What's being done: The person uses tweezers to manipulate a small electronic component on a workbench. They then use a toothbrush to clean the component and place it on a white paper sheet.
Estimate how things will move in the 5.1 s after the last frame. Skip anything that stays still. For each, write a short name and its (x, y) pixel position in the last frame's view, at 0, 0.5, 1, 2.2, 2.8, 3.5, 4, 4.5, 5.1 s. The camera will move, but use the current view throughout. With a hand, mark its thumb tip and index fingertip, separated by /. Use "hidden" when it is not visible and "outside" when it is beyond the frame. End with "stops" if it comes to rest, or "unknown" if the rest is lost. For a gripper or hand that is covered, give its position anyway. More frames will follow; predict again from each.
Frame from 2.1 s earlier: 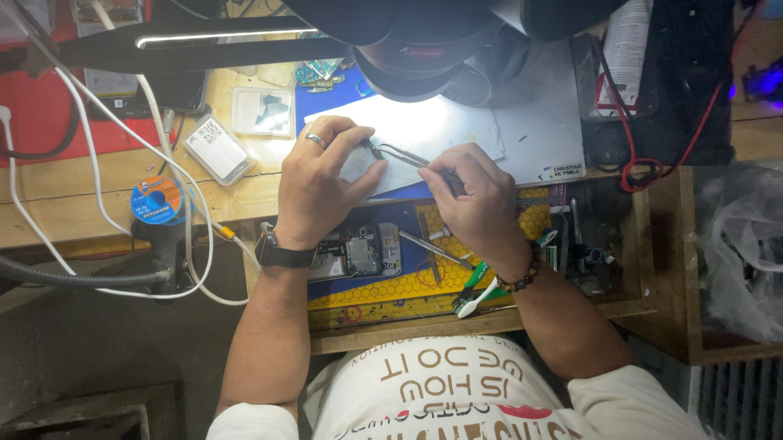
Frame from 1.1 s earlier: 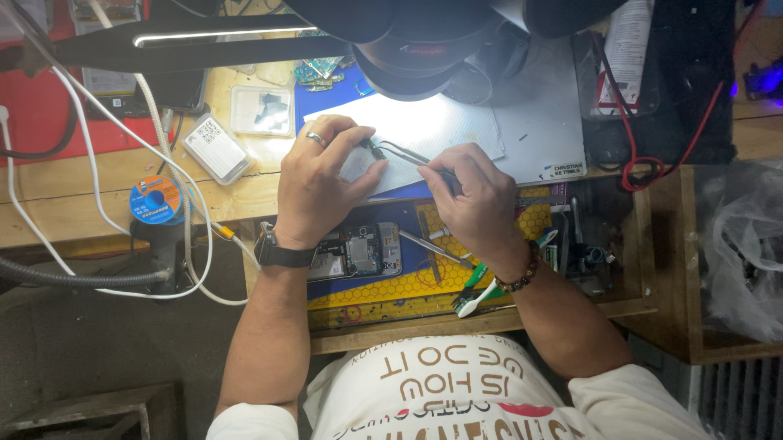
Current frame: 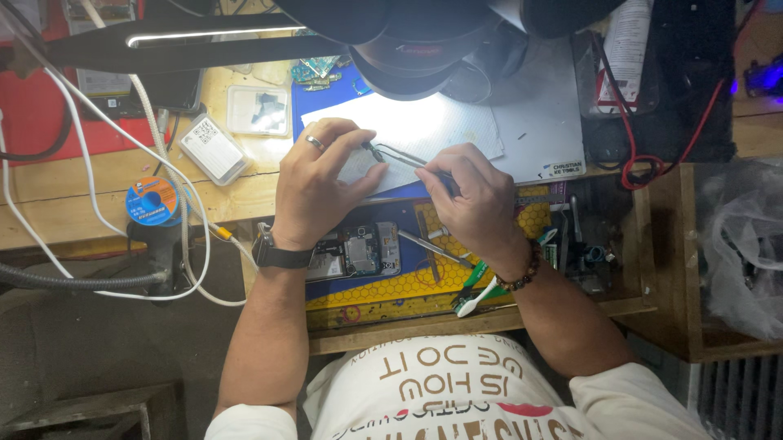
curved metal tweezers: (420, 164) (434, 157) (440, 162) (432, 167) stops
right hand: (418, 171)/(431, 170) (435, 163)/(447, 163) (441, 167)/(451, 168) (432, 172)/(443, 172) stops

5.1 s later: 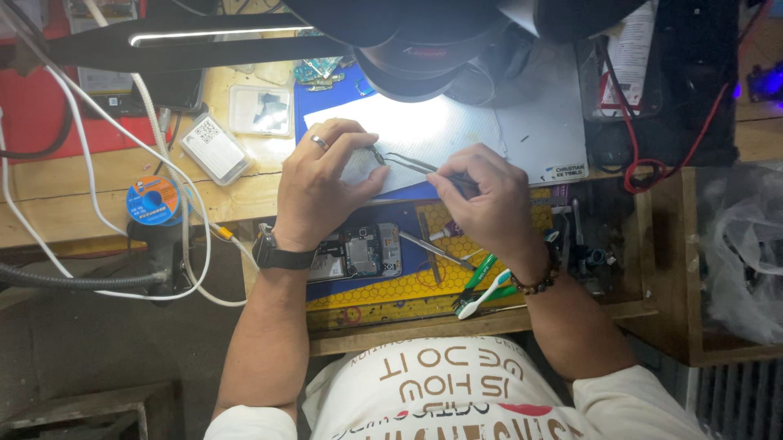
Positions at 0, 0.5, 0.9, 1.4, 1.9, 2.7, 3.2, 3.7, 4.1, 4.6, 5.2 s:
left hand: (383, 167)/(372, 140) (384, 168)/(373, 141) (383, 164)/(372, 132) (392, 162)/(378, 122) (389, 164)/(376, 128) (382, 169)/(370, 147) stops

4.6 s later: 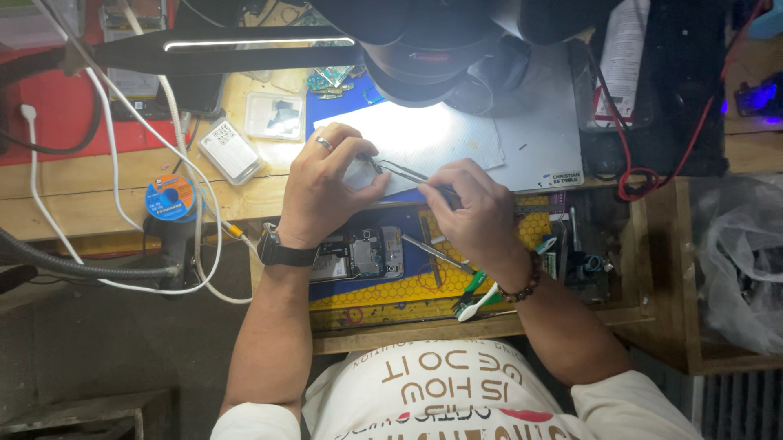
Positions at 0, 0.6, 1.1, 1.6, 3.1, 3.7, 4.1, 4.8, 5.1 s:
curved metal tweezers: (425, 181) (427, 181) (432, 182) (435, 175) (434, 175) (436, 177) (436, 175) (439, 177) (444, 175)
right hand: (421, 187)/(434, 186) (422, 188)/(435, 187) (430, 189)/(442, 186) (435, 181)/(446, 178) (433, 181)/(445, 178) (435, 184)/(447, 181) (435, 181)/(447, 178) (436, 184)/(449, 180) (443, 180)/(456, 178)

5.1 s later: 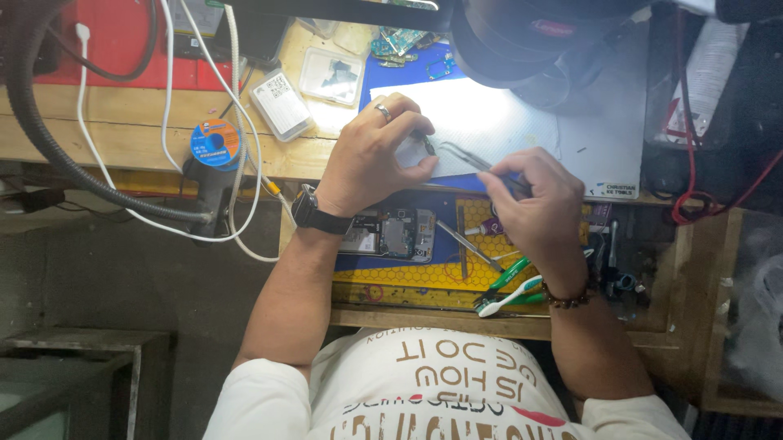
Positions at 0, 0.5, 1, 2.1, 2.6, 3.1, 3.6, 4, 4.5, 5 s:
curved metal tweezers: (486, 167) (485, 163) (480, 163) (502, 153) (501, 152) (540, 119) (544, 126) stops
small green circuit board: (428, 144) (423, 143) (424, 142) (419, 138) (412, 126) (422, 132) (429, 133) (432, 134) (429, 138) (429, 146)
left hand: (432, 155)/(425, 132) (428, 154)/(413, 136) (412, 148)/(410, 138) (408, 144)/(405, 143) (412, 140)/(405, 126) (422, 146)/(412, 92) (422, 148)/(419, 119) (419, 144)/(410, 124) (415, 144)/(411, 132) (412, 151)/(415, 138)
right hand: (482, 173)/(496, 173) (481, 170)/(497, 170) (475, 169)/(488, 168) (500, 157)/(514, 159) (501, 157)/(514, 160) (502, 144)/(510, 133) (445, 141)/(444, 129) (443, 148)/(442, 128) (432, 160)/(434, 148) (430, 169)/(430, 160)

